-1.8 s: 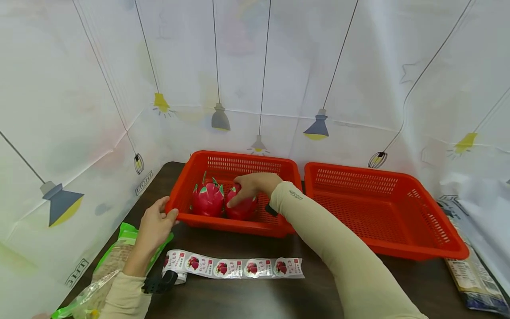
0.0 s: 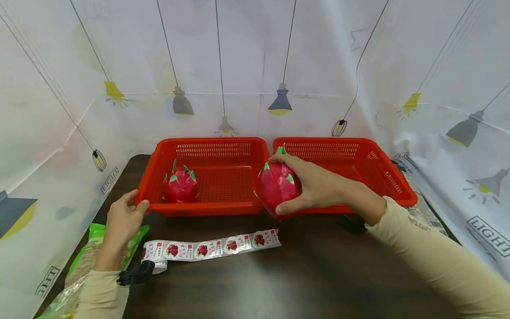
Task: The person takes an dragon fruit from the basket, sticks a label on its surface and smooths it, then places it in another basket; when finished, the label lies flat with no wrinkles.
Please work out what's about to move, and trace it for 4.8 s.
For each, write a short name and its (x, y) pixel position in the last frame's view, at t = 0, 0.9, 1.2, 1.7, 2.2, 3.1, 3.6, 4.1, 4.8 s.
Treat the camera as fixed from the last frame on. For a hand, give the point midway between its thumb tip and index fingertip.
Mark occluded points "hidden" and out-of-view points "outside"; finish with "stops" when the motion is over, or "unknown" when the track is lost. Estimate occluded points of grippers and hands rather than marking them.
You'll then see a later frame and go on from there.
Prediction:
pink dragon fruit: hidden (325, 284) (319, 271) stops
roll of sticker labels with trailing strip: (202, 250) (202, 250) (202, 250) (202, 250) (202, 250) (197, 249) (197, 247) (199, 243) (214, 257)
white dragon fruit sticker label: (264, 239) (264, 239) (264, 239) (264, 239) (264, 239) (264, 239) (270, 236) (270, 240) (271, 257)
white dragon fruit sticker label: (237, 244) (237, 244) (237, 244) (237, 244) (237, 244) hidden hidden hidden (245, 257)

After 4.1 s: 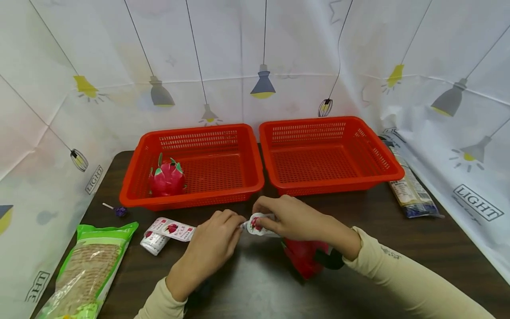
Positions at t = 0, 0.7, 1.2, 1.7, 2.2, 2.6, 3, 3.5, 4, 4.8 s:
roll of sticker labels with trailing strip: (187, 233) (203, 246) (202, 247) (202, 245) (182, 238) (185, 236) (184, 236) (184, 235) (184, 236) (193, 239)
white dragon fruit sticker label: (257, 225) (258, 241) (257, 242) (262, 224) (306, 229) (307, 242) (302, 248) (302, 241) stops
white dragon fruit sticker label: hidden (233, 243) (230, 243) (229, 241) hidden hidden hidden hidden hidden (224, 233)
left hand: (253, 224) (254, 229) (252, 231) (249, 230) (243, 225) (242, 222) (243, 221) (243, 220) (243, 220) (295, 222)
right hand: (265, 219) (263, 236) (262, 236) (274, 220) (314, 219) (316, 239) (313, 237) (314, 230) (309, 237) (366, 191)

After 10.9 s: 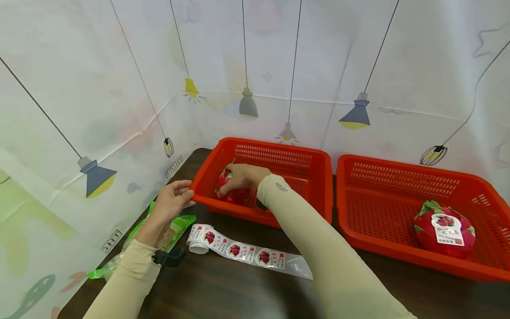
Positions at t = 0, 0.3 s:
pink dragon fruit: (233, 185) (242, 175)
right hand: (232, 181) (243, 167)

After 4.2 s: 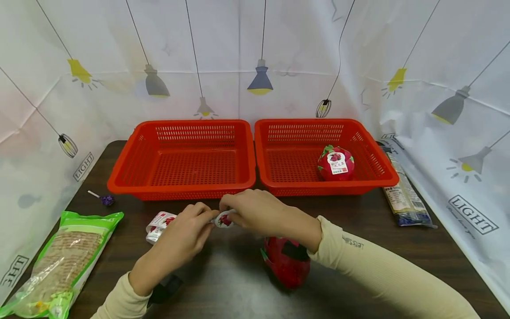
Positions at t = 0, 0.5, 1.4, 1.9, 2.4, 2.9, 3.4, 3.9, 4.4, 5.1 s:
roll of sticker labels with trailing strip: (169, 222) (169, 218) (192, 236) (199, 235) (158, 226) (156, 225) (155, 224) (154, 224) (154, 224) (178, 226)
white dragon fruit sticker label: (226, 219) (220, 225) (221, 231) (235, 223) (283, 229) (287, 270) (284, 257) stops
left hand: (227, 220) (221, 217) (221, 220) (219, 223) (212, 222) (210, 218) (209, 218) (209, 218) (209, 218) (277, 233)
right hand: (235, 215) (229, 220) (230, 227) (246, 220) (297, 221) (299, 262) (296, 249) (296, 242) (294, 255) (346, 208)

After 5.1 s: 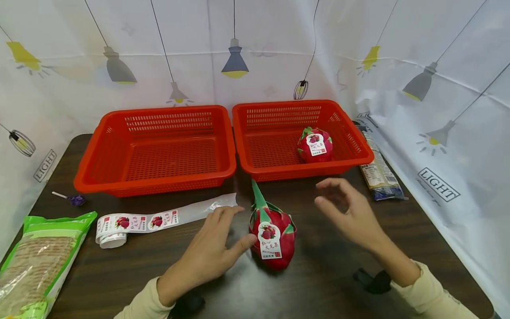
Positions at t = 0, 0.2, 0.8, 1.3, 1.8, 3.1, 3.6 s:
pink dragon fruit: (273, 237) (272, 238) (285, 232) (280, 230) (276, 243) (275, 151) (274, 151)
white dragon fruit sticker label: (269, 241) (269, 239) (286, 233) (274, 236) (262, 253) (280, 146) (276, 147)
left hand: (259, 221) (275, 222) (300, 222) (290, 224) (285, 234) (288, 147) (284, 148)
right hand: (325, 191) (361, 159) (374, 152) stops

